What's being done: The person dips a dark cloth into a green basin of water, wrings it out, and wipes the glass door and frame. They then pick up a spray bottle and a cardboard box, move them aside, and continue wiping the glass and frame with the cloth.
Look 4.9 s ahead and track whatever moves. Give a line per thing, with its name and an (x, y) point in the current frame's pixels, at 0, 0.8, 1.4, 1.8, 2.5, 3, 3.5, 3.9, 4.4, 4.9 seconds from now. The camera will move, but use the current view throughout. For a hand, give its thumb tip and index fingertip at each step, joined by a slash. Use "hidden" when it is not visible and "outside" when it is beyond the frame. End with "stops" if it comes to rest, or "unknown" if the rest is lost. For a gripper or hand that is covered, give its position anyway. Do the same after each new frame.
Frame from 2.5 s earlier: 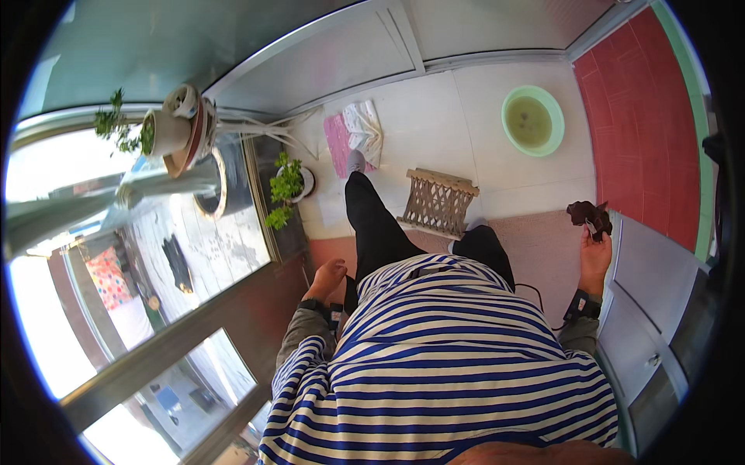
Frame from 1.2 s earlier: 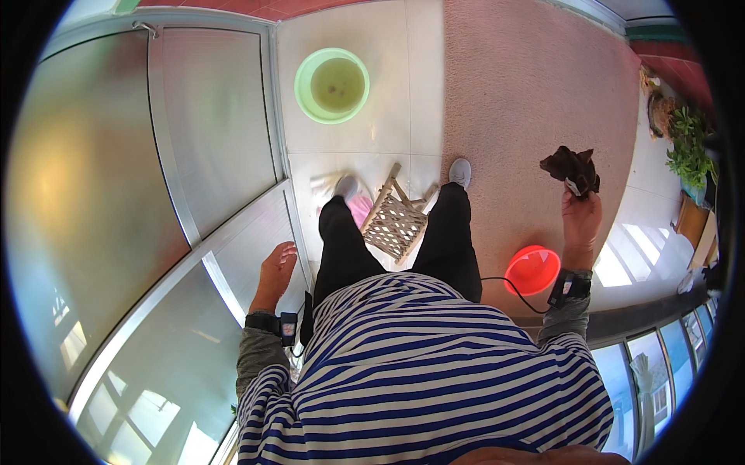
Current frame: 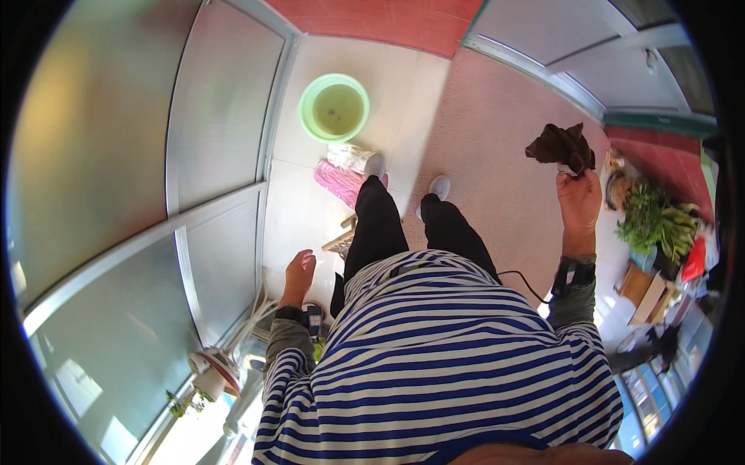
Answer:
dark brown cloth: (562, 148) (416, 72) (329, 102) (340, 107) (335, 107) (343, 107) (349, 115) (345, 111) (342, 111) (335, 112)
left hand: (314, 258)/(312, 251) (339, 257)/(337, 251) (353, 166)/(351, 162) (375, 143)/(373, 141) (369, 132)/(371, 129) (363, 130)/(367, 128) stops
right hand: (588, 169)/(580, 151) (450, 63)/(432, 58) (341, 93)/(343, 92) (359, 116)/(353, 116) (351, 112)/(345, 108) (360, 108)/(356, 103) (358, 112)/(354, 108) (352, 102)/(351, 98) (349, 108)/(349, 102) (348, 110)/(344, 107)

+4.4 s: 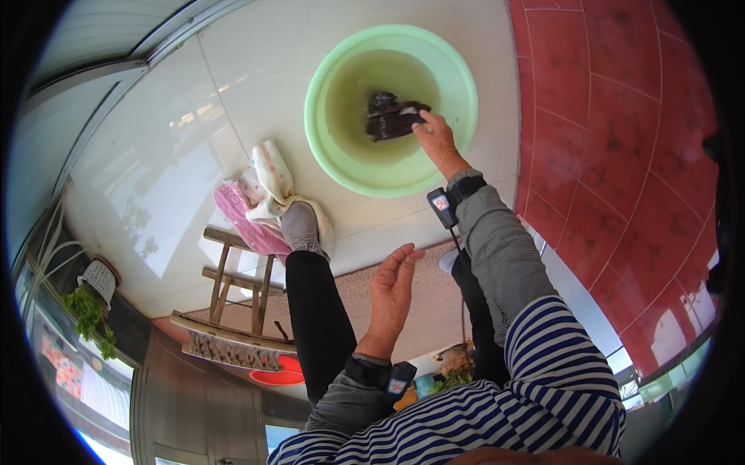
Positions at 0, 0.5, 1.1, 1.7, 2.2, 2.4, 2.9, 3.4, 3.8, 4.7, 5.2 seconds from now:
dark brown cloth: (392, 117) (389, 115) (435, 160) (415, 153) (418, 153) (427, 154) (416, 157) (404, 144) (406, 146) (410, 142) (414, 131)
left hand: (410, 259)/(412, 246) (407, 249)/(408, 237) (402, 117)/(414, 120) (367, 139)/(401, 142) (417, 161)/(418, 157) (431, 169)/(427, 167) (432, 181)/(419, 171) (391, 145)/(388, 134) (396, 145)/(397, 135) (395, 140)/(393, 135) (403, 124)/(407, 114)
right hand: (402, 128)/(409, 114) (405, 141)/(404, 121) (460, 218)/(450, 177) (439, 185)/(433, 153) (438, 169)/(426, 147) (424, 168)/(416, 151) (417, 141)/(401, 135) (408, 156)/(406, 154) (398, 156)/(399, 156) (399, 158)/(401, 157) (418, 119)/(400, 128)

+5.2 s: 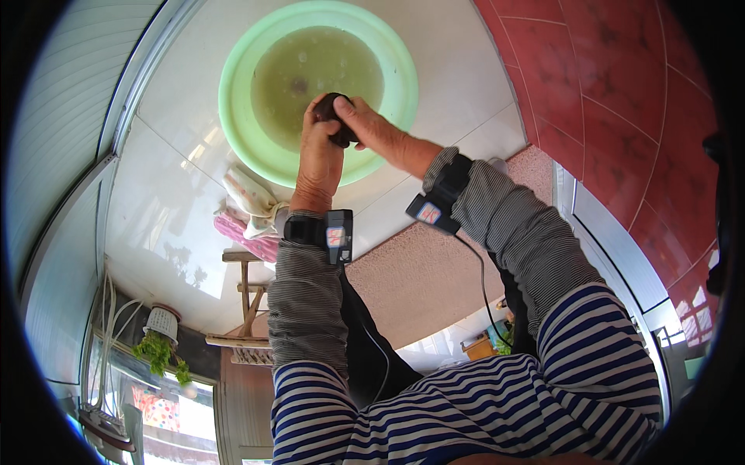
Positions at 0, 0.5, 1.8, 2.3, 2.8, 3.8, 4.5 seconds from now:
dark brown cloth: (334, 116) (340, 74) hidden hidden hidden hidden hidden
left hand: (322, 113)/(332, 95) (222, 153)/(287, 97) unknown
right hand: (327, 104)/(334, 111) (326, 78)/(323, 71) unknown

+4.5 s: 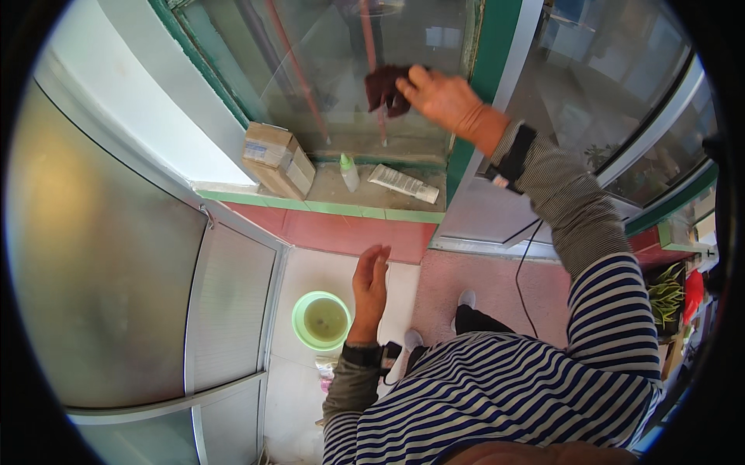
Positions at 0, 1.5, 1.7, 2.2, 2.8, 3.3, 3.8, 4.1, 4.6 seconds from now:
dark brown cloth: (388, 90) (358, 82) (353, 93) (342, 113) (326, 53) (268, 87) (237, 10) (214, 75) (274, 229)
left hand: (380, 258)/(381, 246) (392, 78)/(349, 75) (385, 89)/(344, 87) (368, 100)/(338, 101) (354, 47)/(312, 34) (286, 80)/(259, 84) (279, 2)/outside (208, 76)/(196, 70) (279, 213)/(240, 194)
right hand: (420, 94)/(398, 78) (518, 216)/(508, 210) (497, 232)/(486, 228) (505, 237)/(496, 230) (486, 231)/(478, 229) (509, 239)/(503, 232) (501, 226)/(494, 220) (481, 223)/(473, 216) (401, 192)/(391, 160)

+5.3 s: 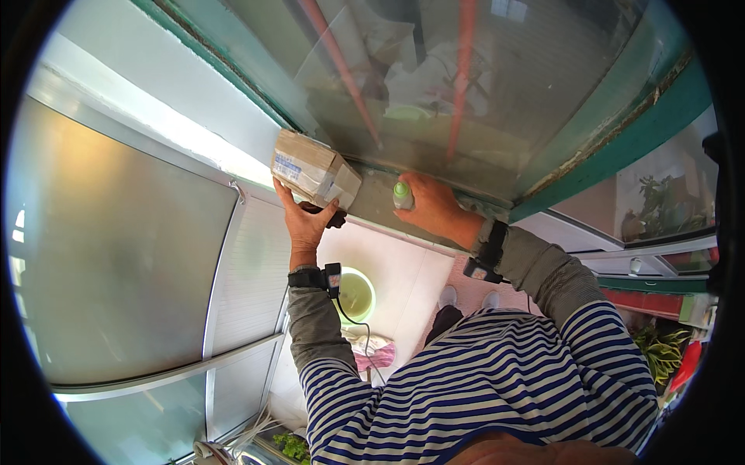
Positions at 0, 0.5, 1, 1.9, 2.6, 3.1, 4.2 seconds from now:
dark brown cloth: (325, 214) (351, 245) (391, 272) (477, 327) (547, 332) (542, 343) (443, 348)
small cardboard box: (314, 170) (326, 203) (345, 246) (529, 307) (596, 321) (594, 338) (498, 350)
small bottle with green nozzle: (403, 194) (387, 201) (406, 302) (614, 294) (639, 323) (634, 330) (478, 313)
left hand: (338, 201)/(275, 175) (354, 236)/(284, 207) (347, 280)/(327, 257) (493, 332)/(493, 283) (542, 341)/(575, 306) (543, 355)/(570, 306) (465, 372)/(457, 307)
right hand: (399, 210)/(404, 179) (385, 235)/(365, 177) (406, 327)/(382, 287) (591, 316)/(602, 273) (621, 344)/(636, 306) (622, 338)/(629, 321) (549, 320)/(550, 297)

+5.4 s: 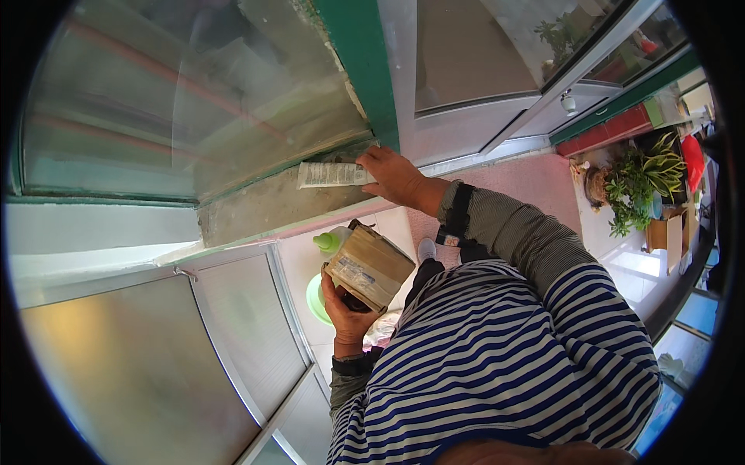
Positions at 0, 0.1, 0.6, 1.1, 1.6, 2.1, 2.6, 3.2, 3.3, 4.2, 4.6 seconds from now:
dark brown cloth: (352, 300) (350, 299) (345, 289) (391, 267) (434, 271) (421, 310) (459, 266) (591, 212) (594, 209) (577, 195) (574, 199)
small cardboard box: (368, 266) (367, 266) (364, 258) (390, 218) (427, 218) (392, 265) (450, 211) (594, 184) (596, 184) (584, 188) (581, 193)
small bottle with green nozzle: (332, 241) (330, 240) (327, 228) (362, 172) (392, 162) (332, 229) (421, 156) (593, 147) (595, 150) (584, 172) hidden
white squeeze tube: (335, 176) (339, 174) (374, 168) (529, 186) (620, 246) (625, 269) (627, 275) (634, 258) (632, 252) (594, 251) (593, 220)
left hand: (387, 295)/(322, 268) (384, 293)/(320, 267) (381, 290)/(321, 253) (395, 259)/(353, 204) (439, 263)/(382, 204) (411, 299)/(355, 281) (456, 250)/(421, 205) (593, 208)/(587, 162) (594, 205)/(590, 163) (581, 201)/(577, 178) (576, 205)/(576, 183)
right hand: (367, 189)/(360, 162) (368, 184)/(363, 158) (389, 183)/(390, 151) (522, 200)/(532, 176) (614, 260)/(623, 255) (627, 278)/(632, 275) (626, 286)/(632, 284) (629, 271)/(635, 268) (627, 265)/(633, 262) (595, 260)/(601, 256) (589, 227)/(595, 224)

